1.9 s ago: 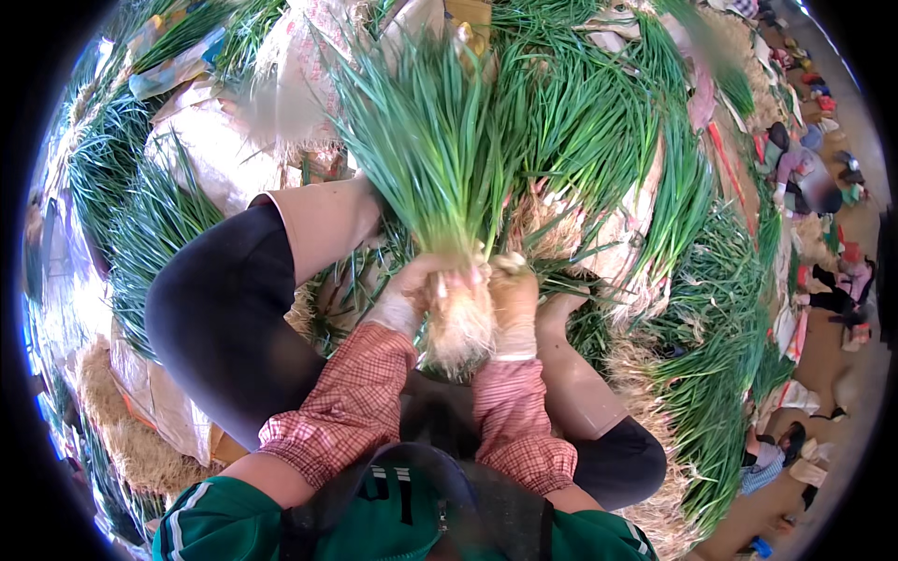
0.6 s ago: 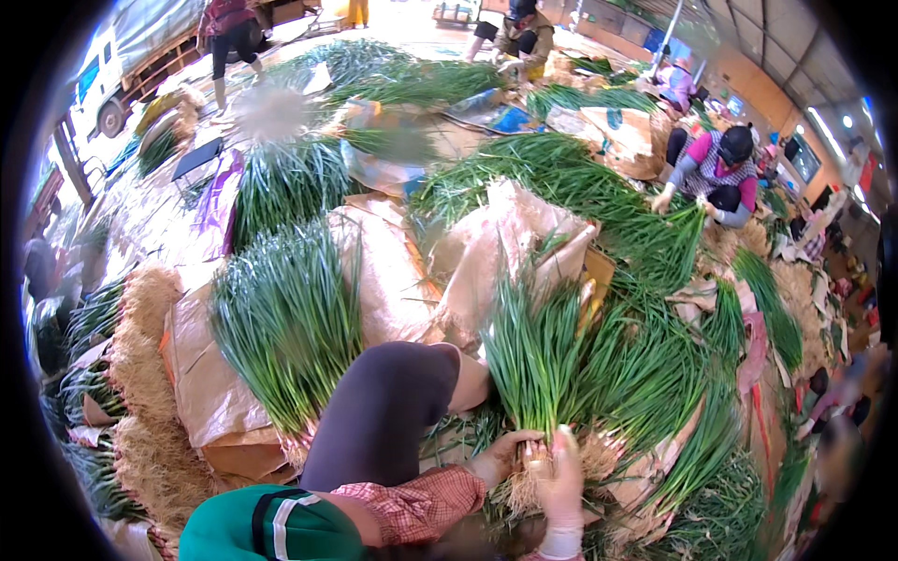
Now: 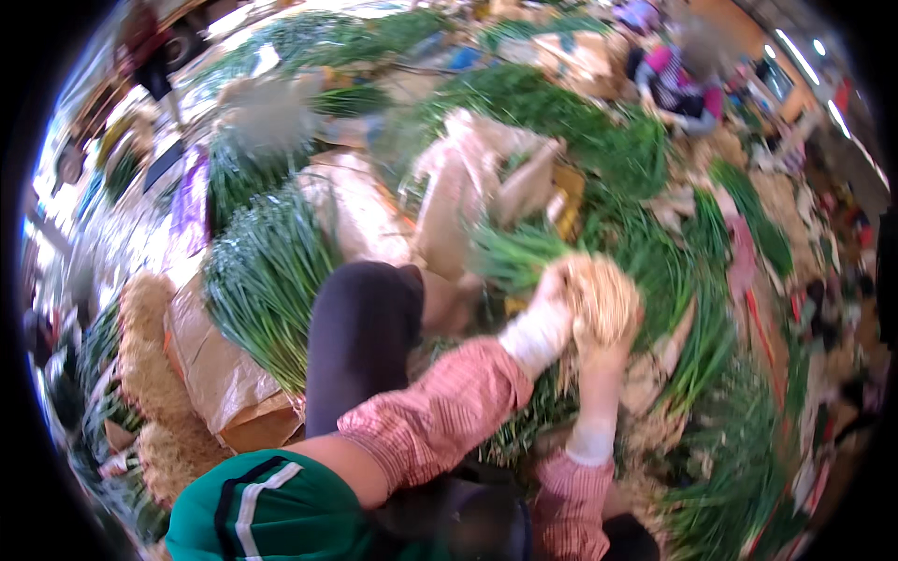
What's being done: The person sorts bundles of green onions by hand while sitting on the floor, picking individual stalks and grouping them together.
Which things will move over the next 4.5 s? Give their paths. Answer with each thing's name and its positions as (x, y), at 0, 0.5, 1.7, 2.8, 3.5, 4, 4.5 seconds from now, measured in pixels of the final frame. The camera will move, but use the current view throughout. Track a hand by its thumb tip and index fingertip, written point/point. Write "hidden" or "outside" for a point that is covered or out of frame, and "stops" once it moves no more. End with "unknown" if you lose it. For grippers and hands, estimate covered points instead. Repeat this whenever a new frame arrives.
large bundle of green onions: (554, 269) (573, 171) (238, 195) (280, 331) (287, 316) (276, 261) (276, 261)
left hand: (576, 260)/(592, 261) (545, 175)/(577, 168) (182, 213)/(201, 186) (314, 366)/(280, 367) (323, 336)/(282, 359) (278, 345)/(245, 346) (686, 275)/(704, 248)
right hand: (577, 320)/(629, 298) (571, 367)/(608, 348) (583, 315)/(586, 300) (317, 357)/(306, 328) (322, 159)/(332, 125) (529, 391)/(533, 384) (549, 410)/(555, 412)

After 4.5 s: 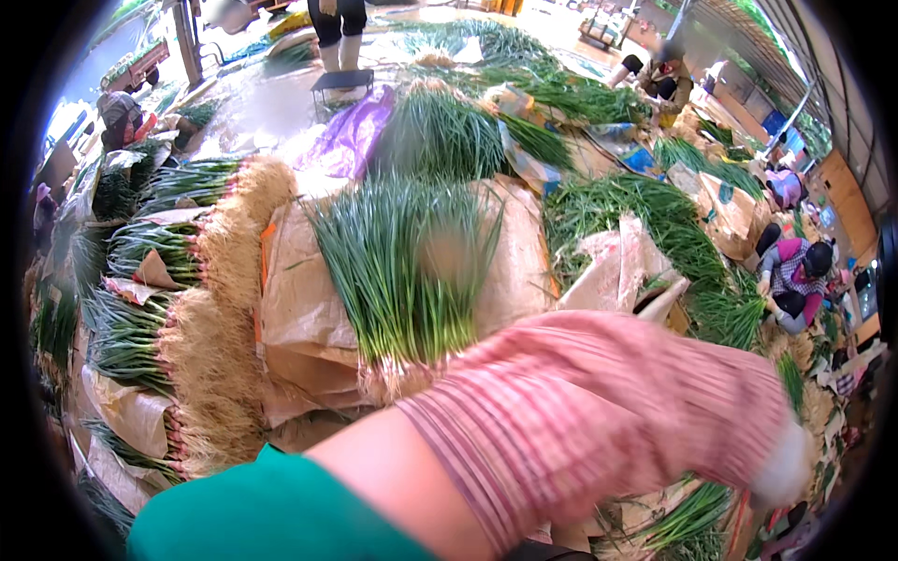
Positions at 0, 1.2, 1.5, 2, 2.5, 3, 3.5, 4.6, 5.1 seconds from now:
thin bunch of green onions: hidden hidden (631, 398) (617, 408) (622, 401) (620, 404) (614, 432) (618, 432) (605, 435)
left hand: (743, 423)/(761, 411) (589, 435)/(593, 434) (599, 429)/(600, 433) (581, 445)/(579, 450) (604, 425)/(607, 433) (607, 439)/(612, 444) (599, 465)/(596, 473) (614, 471)/(614, 477) (592, 473)/(592, 469)
right hand: (544, 486)/(547, 490) (594, 434)/(593, 439) (618, 446)/(610, 448) (595, 432)/(588, 431) (571, 456)/(570, 455) (644, 474)/(638, 472) (600, 472)/(595, 464) (647, 497)/(645, 503) (616, 467)/(605, 462)

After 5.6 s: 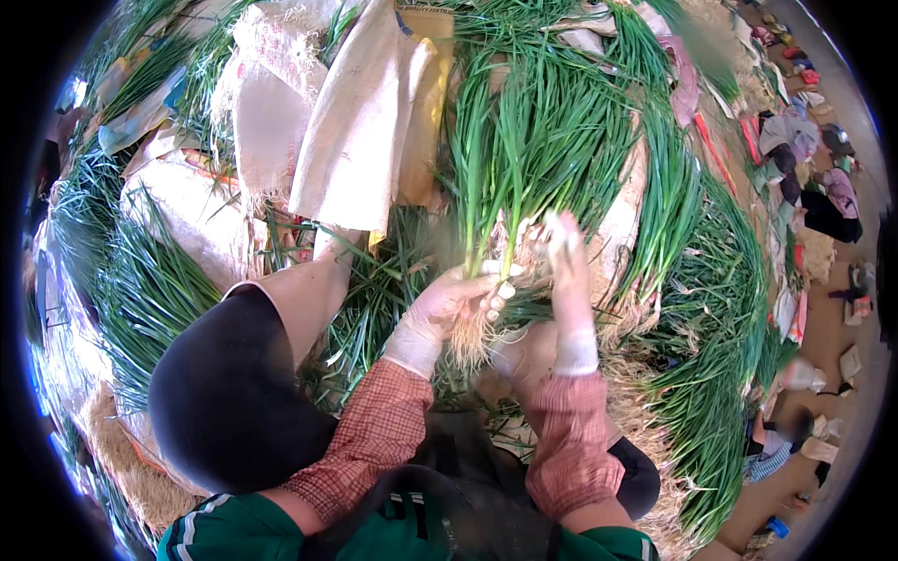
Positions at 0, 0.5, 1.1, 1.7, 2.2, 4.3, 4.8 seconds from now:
thin bunch of green onions: (488, 217) (491, 217) (692, 219) (677, 237) (677, 237) hidden hidden
left hand: (494, 278)/(513, 272) (511, 274)/(514, 273) (546, 333)/(548, 326) (413, 282)/(412, 281) (501, 213)/(481, 204) (558, 294)/(566, 309) (571, 286)/(589, 288)
right hand: (563, 234)/(559, 211) (517, 308)/(518, 292) (686, 284)/(699, 273) (480, 325)/(480, 321) (481, 246)/(502, 225) (577, 267)/(569, 260) (624, 245)/(624, 245)

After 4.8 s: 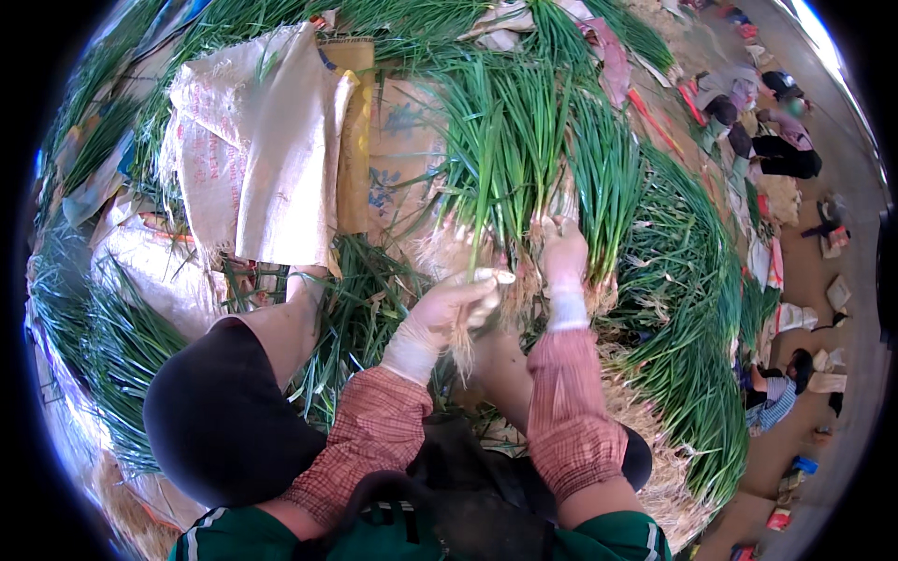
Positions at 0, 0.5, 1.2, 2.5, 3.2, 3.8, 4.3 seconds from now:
small bunch of green onions: (480, 217) (463, 216) (381, 203) (412, 211) (419, 215) (432, 218) (430, 220)
left hand: (485, 279)/(505, 276) (481, 265)/(484, 256) (427, 232)/(427, 232) (447, 269)/(440, 266) (456, 264)/(455, 260) (465, 261)/(462, 251) (466, 265)/(466, 259)
right hand: (538, 228)/(539, 228) (526, 225)/(530, 228) (482, 256)/(480, 259) (452, 240)/(455, 238) (488, 290)/(485, 289) (687, 379)/(697, 374) (549, 214)/(554, 215)

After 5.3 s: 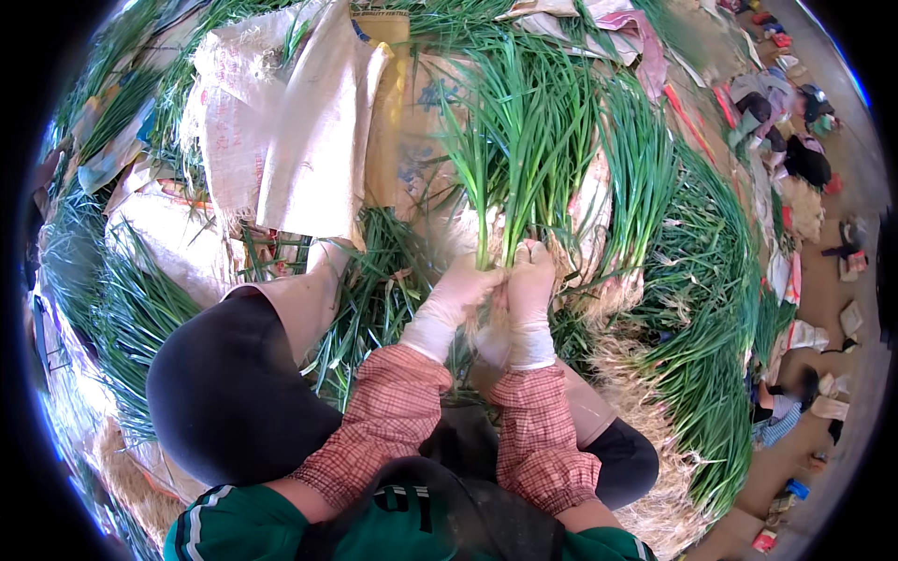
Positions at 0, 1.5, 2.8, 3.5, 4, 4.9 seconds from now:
small bunch of green onions: (480, 203) (423, 189) (406, 201) (388, 190) (414, 207) (389, 224)
single green onion stalk: (522, 182) (677, 188) hidden hidden hidden hidden
left hand: (509, 269)/(510, 262) (465, 227)/(474, 221) (436, 221)/(443, 206) (421, 213)/(439, 193) (467, 235)/(468, 240) (411, 281)/(412, 279)
right hand: (524, 244)/(517, 245) (656, 251)/(663, 247) (483, 100)/(506, 99) (573, 216)/(567, 213) (544, 231)/(542, 232) (412, 268)/(406, 265)

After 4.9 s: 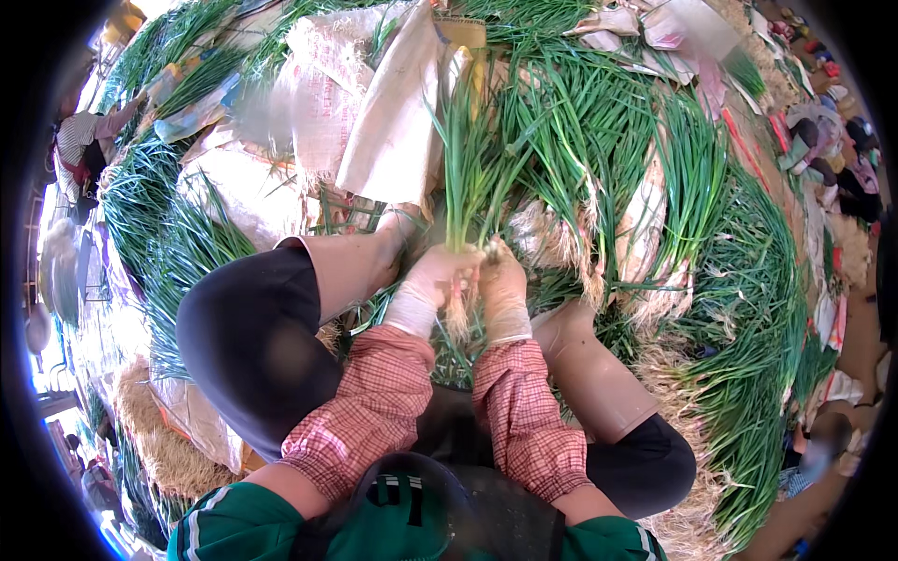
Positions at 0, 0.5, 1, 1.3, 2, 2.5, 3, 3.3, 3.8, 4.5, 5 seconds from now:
small bunch of green onions: (463, 203) (428, 186) (455, 194) (435, 196) (446, 189) (444, 189) (440, 191) (430, 195) (459, 199) (486, 196) (491, 184)
single green onion stalk: hidden hidden hidden hidden hidden hidden hidden hidden hidden (514, 209) (809, 365)
left hand: (477, 256)/(478, 255) (450, 226)/(457, 213) (478, 252)/(469, 246) (458, 245)/(452, 239) (469, 249)/(465, 244) (464, 252)/(459, 245) (452, 233)/(456, 234) (441, 244)/(448, 244) (469, 250)/(478, 252) (506, 249)/(513, 245) (514, 210)/(523, 191)
right hand: (479, 248)/(473, 246) (504, 235)/(507, 245) (481, 231)/(477, 233) (463, 271)/(466, 277) (479, 233)/(478, 238) (494, 218)/(495, 222) (540, 243)/(530, 252) (454, 233)/(446, 212) (487, 246)/(483, 244) (521, 262)/(521, 269) (785, 428)/(785, 419)

